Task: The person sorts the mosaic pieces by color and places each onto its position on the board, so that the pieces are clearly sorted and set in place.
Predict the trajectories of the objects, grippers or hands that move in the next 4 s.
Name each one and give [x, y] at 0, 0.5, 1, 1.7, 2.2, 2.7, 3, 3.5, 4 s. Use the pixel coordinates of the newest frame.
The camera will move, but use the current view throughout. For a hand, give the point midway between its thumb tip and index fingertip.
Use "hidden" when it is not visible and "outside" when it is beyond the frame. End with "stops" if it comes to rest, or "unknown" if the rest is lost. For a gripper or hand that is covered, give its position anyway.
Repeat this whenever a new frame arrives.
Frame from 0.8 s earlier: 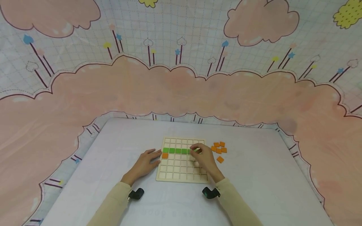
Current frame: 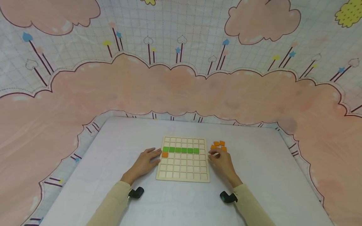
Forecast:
orange square mosaic tile: hidden hidden [220, 158] [221, 158] [219, 158] [213, 156] [207, 151] [199, 150] [188, 152]
right hand: [205, 154] [215, 156] [218, 158] [219, 159] [217, 157] [211, 153] [206, 150] [196, 149] [186, 151]

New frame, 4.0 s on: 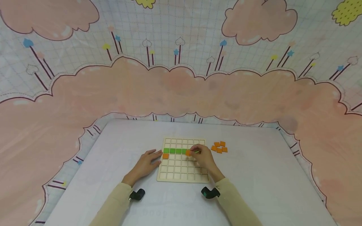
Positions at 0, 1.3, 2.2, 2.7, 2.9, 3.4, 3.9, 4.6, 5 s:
orange square mosaic tile: [188, 153] [172, 155] stops
right hand: [186, 152] [170, 154] [170, 155] [170, 155] [170, 155] [173, 149] [184, 145] [204, 147] [213, 147]

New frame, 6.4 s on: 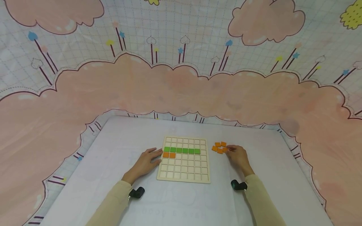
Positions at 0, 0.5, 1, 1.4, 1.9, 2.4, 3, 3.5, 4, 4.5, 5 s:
orange square mosaic tile: [225, 149] [226, 150] [224, 151] [220, 149] [213, 149] [203, 150] [190, 152] [183, 154] [179, 155] stops
right hand: [223, 150] [224, 150] [223, 150] [219, 148] [211, 148] [201, 149] [187, 152] [180, 153] [177, 154] stops

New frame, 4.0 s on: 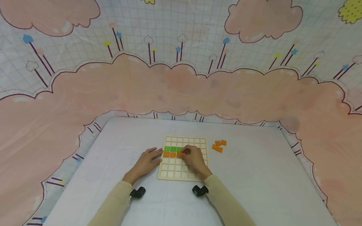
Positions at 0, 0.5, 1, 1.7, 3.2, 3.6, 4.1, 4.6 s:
right hand: [177, 153] [177, 154] [177, 154] [181, 151] [210, 148] [214, 148] stops

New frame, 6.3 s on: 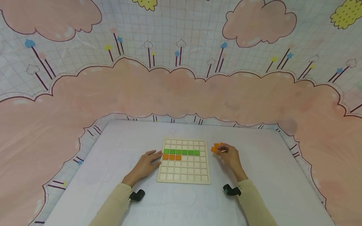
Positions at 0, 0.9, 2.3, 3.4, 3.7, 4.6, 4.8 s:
orange square mosaic tile: [214, 150] [201, 153] [185, 157] stops
right hand: [214, 150] [198, 152] [182, 155] stops

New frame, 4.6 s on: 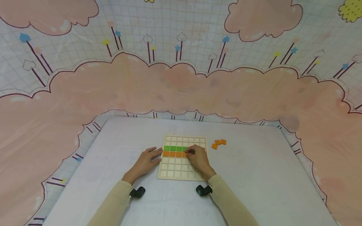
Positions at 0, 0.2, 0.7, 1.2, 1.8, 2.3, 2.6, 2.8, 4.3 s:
right hand: [182, 153] [182, 153] [182, 153] [183, 153] [191, 148] [203, 146] [211, 144] [214, 144] [222, 142]

